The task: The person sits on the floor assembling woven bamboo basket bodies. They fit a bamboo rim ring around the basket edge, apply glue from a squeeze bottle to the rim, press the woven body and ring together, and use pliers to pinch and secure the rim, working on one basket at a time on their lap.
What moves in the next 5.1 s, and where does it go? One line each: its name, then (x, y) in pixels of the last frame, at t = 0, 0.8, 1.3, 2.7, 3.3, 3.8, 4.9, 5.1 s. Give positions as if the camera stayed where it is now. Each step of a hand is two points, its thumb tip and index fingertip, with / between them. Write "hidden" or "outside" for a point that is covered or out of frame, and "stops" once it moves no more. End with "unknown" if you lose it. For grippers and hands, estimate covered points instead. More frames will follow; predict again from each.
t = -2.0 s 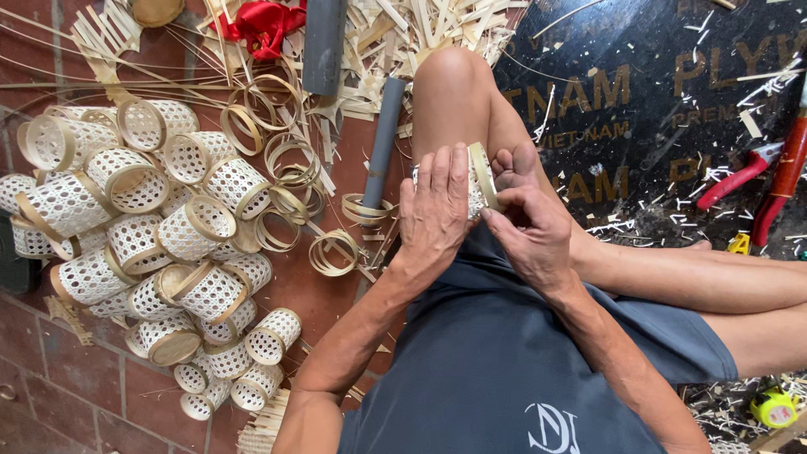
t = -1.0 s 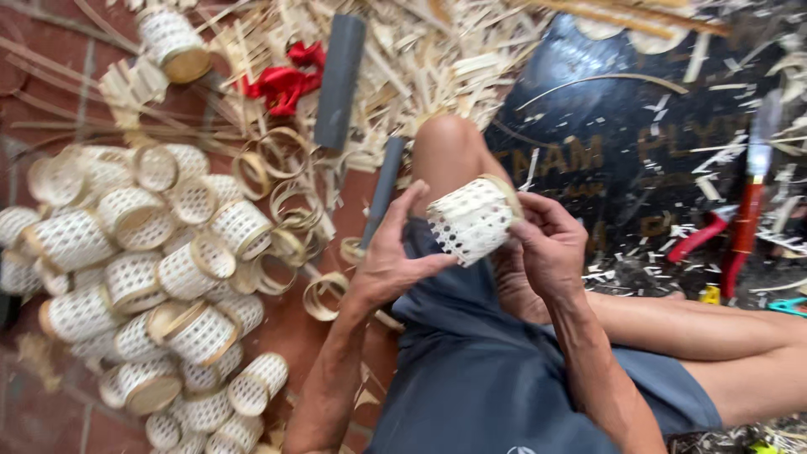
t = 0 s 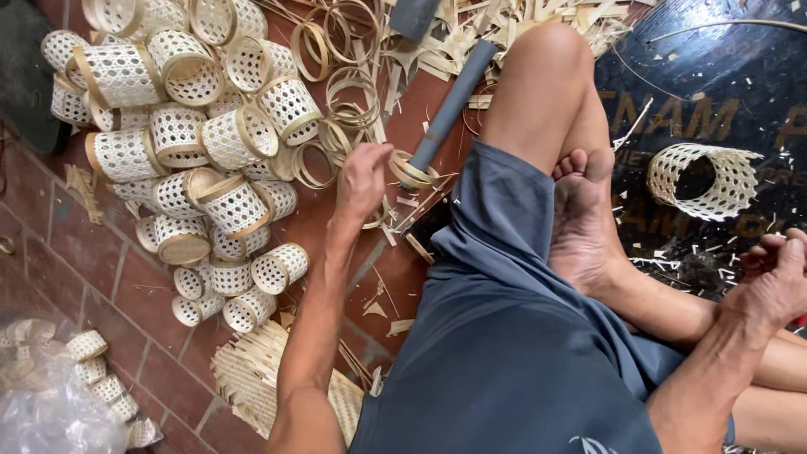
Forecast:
woven bamboo basket body: (704, 180) (704, 180) (704, 180) (704, 180) (681, 203) (671, 199) (660, 198) (661, 200)
bamboo rim ring: (411, 170) (357, 191) (598, 232) (712, 262) (704, 222) (691, 212) (680, 210) (679, 212)
left hand: (382, 156)/(391, 141) (342, 173)/(346, 162) (551, 190)/(583, 163) (658, 216)/(667, 200) (664, 189)/(679, 165) (683, 173)/(678, 163) (680, 164)/(684, 155) (665, 174)/(666, 155)
right hand: (797, 242)/(791, 231) (758, 225)/(752, 214) (633, 256)/(641, 232) (714, 270)/(726, 269) (729, 217)/(745, 210) (733, 206)/(736, 206) (718, 200)/(719, 198) (704, 213)/(720, 203)

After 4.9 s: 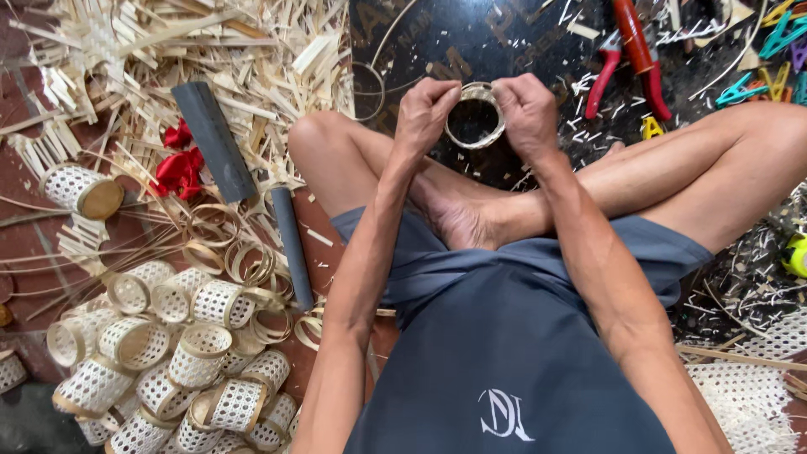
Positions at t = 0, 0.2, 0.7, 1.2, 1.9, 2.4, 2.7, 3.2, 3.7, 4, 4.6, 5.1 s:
left hand: (457, 89)/(457, 81) (459, 102)/(450, 91) (465, 112)/(447, 104) (466, 107)/(441, 89) (457, 89)/(464, 79) (461, 86)/(461, 93) (466, 85)/(464, 91) (468, 85)/(465, 93) (460, 90)/(457, 99) (459, 90)/(456, 99) (463, 85)/(462, 94) (466, 108)/(439, 78)
right hand: (495, 87)/(497, 84) (499, 100)/(505, 84) (493, 115)/(495, 97) (492, 112)/(507, 79) (493, 91)/(492, 87) (492, 91)/(488, 87) (489, 89)/(478, 76) (483, 85)/(472, 66) (478, 88)/(467, 66) (475, 92)/(468, 68) (489, 95)/(490, 92) (508, 115)/(513, 109)

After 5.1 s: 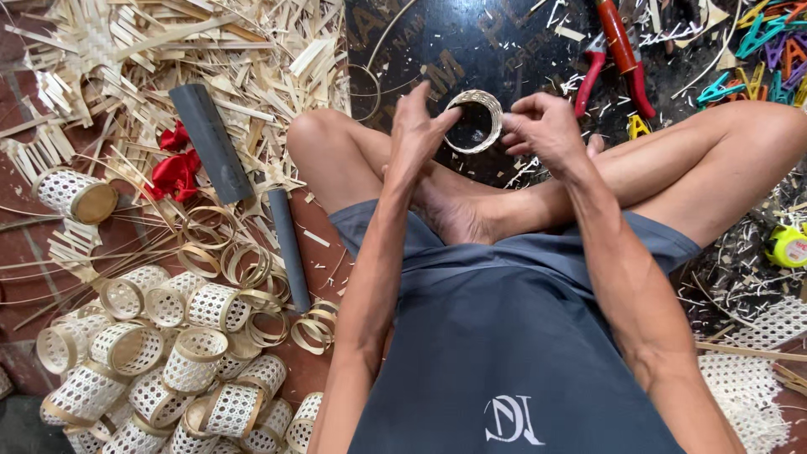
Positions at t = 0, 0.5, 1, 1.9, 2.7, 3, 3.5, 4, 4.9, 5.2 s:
woven bamboo basket body: (472, 122) (474, 125) (475, 94) (477, 110) (479, 109) (479, 111) (480, 110) (480, 112) (487, 107) (488, 106)
bamboo rim ring: (472, 122) (474, 125) (474, 120) hidden hidden hidden hidden (481, 102) (487, 107) (488, 106)
left hand: (460, 107)/(434, 79) (450, 128)/(442, 124) (448, 115)/(439, 90) (458, 80)/(456, 85) (475, 77)/(476, 73) (468, 82)/(473, 79) (465, 84)/(472, 80) (459, 122)/(454, 115) (465, 123)/(456, 102) (466, 121)/(456, 98)
right hand: (501, 114)/(505, 108) (493, 128)/(501, 124) (517, 75)/(504, 85) (486, 85)/(491, 66) (486, 83)/(495, 80) (493, 81)/(502, 86) (483, 83)/(498, 85) (505, 115)/(515, 109) stops

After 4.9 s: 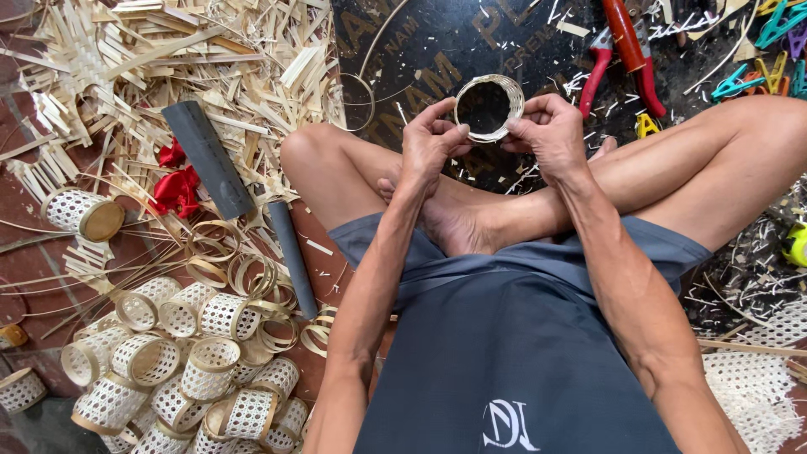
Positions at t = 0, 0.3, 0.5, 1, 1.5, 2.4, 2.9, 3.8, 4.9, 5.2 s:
woven bamboo basket body: (488, 108) (488, 108) (487, 109) (492, 110) (493, 112) (491, 122) (495, 120) (499, 116) (508, 111) (508, 111)
thin bamboo strip: hidden hidden hidden hidden hidden hidden hidden hidden (464, 55) (480, 140)
left hand: (465, 126)/(455, 103) (466, 124)/(455, 99) (466, 108)/(446, 81) (464, 90)/(473, 73) (471, 85)/(484, 74) (479, 80)/(489, 77) (474, 131)/(463, 125) (502, 84)/(505, 82) (374, 30)/(393, 14) (365, 36)/(385, 24)
right hand: (511, 119)/(520, 110) (512, 118)/(521, 108) (512, 99)/(526, 79) (491, 84)/(503, 82) (483, 83)/(495, 77) (502, 78)/(502, 81) (516, 129)/(524, 123) (552, 70)/(551, 75) (553, 112)/(558, 107) (552, 159)/(551, 153)

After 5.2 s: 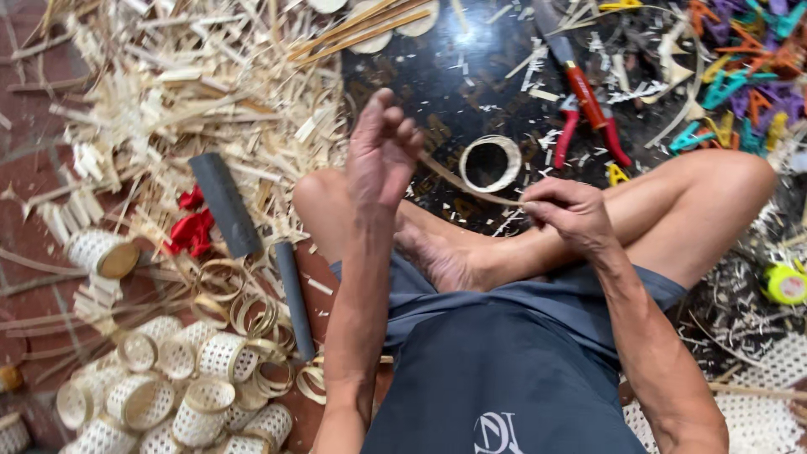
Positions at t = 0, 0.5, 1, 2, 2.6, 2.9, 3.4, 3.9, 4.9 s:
thin bamboo strip: (467, 187) (466, 176) (465, 163) (477, 175) hidden hidden hidden (496, 139) (493, 178)
red-handled pruning shears: (585, 124) (566, 133) (624, 128) (534, 220) (539, 136) (538, 135) (534, 120) stops
dark metal pliers: hidden hidden hidden hidden hidden hidden hidden (548, 166) (522, 191)
left hand: (368, 103)/(384, 93) (484, 175)/(495, 168) (456, 168)/(470, 162) (477, 185)/(479, 174) (451, 175)/(457, 167) (419, 188)/(424, 189) (447, 177)/(451, 177) (488, 153)/(494, 140) (491, 179)/(493, 169)
right hand: (533, 204)/(531, 198) (547, 142)/(607, 98) (640, 114)/(619, 120) (542, 233)/(534, 183) (525, 155)/(539, 124) (532, 132)/(550, 96) (633, 56)/(639, 52) (563, 167)/(547, 169) (517, 215)/(535, 156)

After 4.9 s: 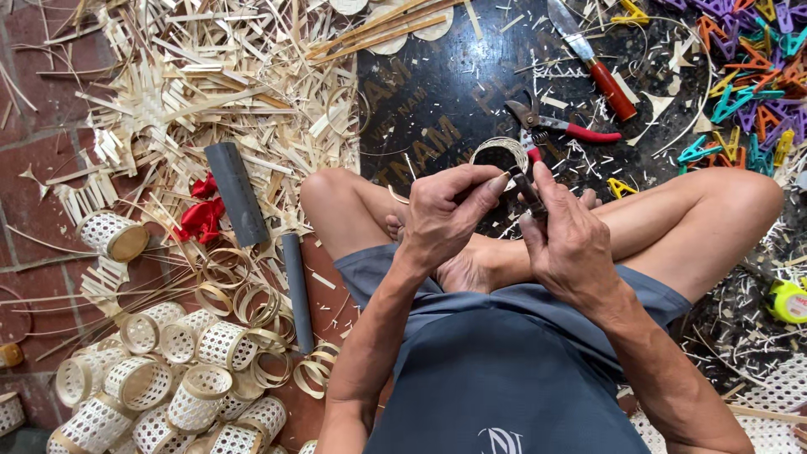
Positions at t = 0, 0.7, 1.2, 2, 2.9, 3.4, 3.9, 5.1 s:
thin bamboo strip: (502, 180) (505, 185) (502, 201) (500, 199) (375, 123) (477, 169) (483, 185) (481, 191)
dark metal pliers: (530, 195) (529, 207) (526, 230) (523, 229) (541, 178) (512, 185) (516, 209) (493, 215)
left hand: (500, 181)/(502, 172) (501, 195)/(499, 185) (493, 211)/(496, 207) (494, 203)/(494, 195) (370, 151)/(376, 122) (472, 179)/(476, 169) (476, 190)/(476, 185) (480, 194)/(473, 194)
right hand: (523, 219)/(544, 161) (517, 226)/(526, 186) (524, 253)/(492, 236) (514, 249)/(493, 228) (534, 202)/(533, 171) (510, 196)/(514, 138) (503, 233)/(486, 209) (495, 242)/(480, 213)

